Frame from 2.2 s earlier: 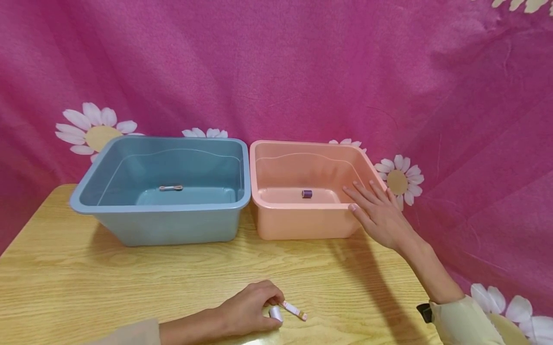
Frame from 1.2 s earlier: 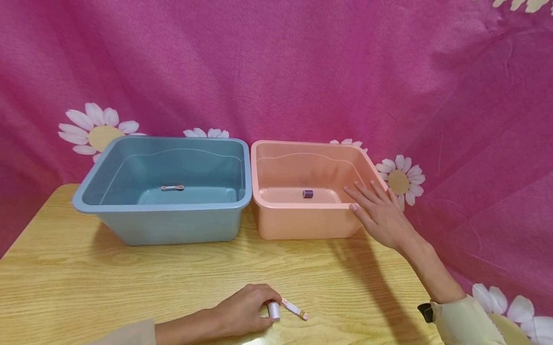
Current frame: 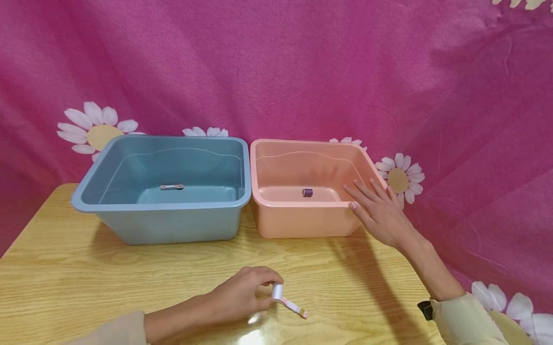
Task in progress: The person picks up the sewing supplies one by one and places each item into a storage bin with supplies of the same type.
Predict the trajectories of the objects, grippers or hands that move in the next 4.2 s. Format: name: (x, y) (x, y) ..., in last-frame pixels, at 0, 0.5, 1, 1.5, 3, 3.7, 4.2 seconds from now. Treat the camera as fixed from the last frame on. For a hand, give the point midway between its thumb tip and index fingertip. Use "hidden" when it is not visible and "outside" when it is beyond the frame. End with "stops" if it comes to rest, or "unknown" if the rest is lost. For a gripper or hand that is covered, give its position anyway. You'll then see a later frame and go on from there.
white thread spool: (277, 291) (284, 259) (293, 226) (305, 204) (315, 175) stops
left hand: (283, 289) (287, 257) (294, 224) (307, 203) (318, 175) stops

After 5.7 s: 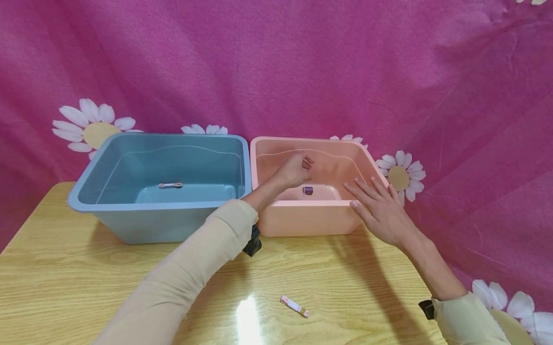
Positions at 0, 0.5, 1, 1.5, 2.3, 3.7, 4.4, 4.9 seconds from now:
left hand: (315, 170) (316, 169) (321, 168) (327, 170) (308, 181) (199, 201) (147, 191) (146, 193)

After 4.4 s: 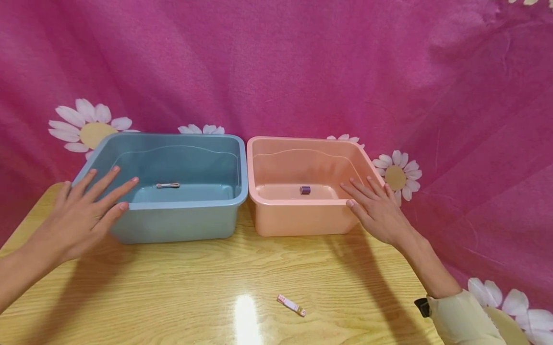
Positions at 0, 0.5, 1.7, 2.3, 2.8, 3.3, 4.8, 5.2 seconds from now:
pink embroidery floss skein with white label: (291, 305) (291, 305) (291, 305) (291, 305) (291, 305) (291, 305) (287, 262) (279, 234)

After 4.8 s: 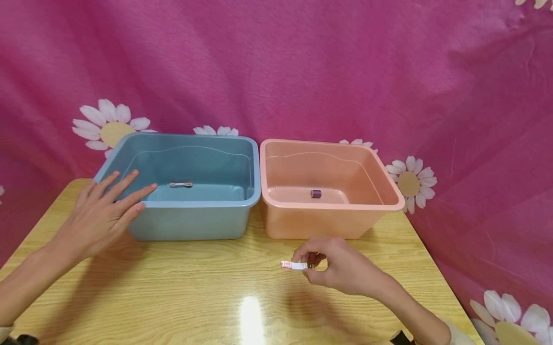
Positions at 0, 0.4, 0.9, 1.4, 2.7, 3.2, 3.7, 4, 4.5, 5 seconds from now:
pink embroidery floss skein with white label: (298, 265) (291, 237) (274, 215) (258, 198) (235, 175) (224, 176) (210, 177) (205, 176) stops
right hand: (302, 265) (295, 238) (281, 215) (266, 200) (245, 179) (233, 178) (220, 179) (214, 177) (212, 175) (210, 174)

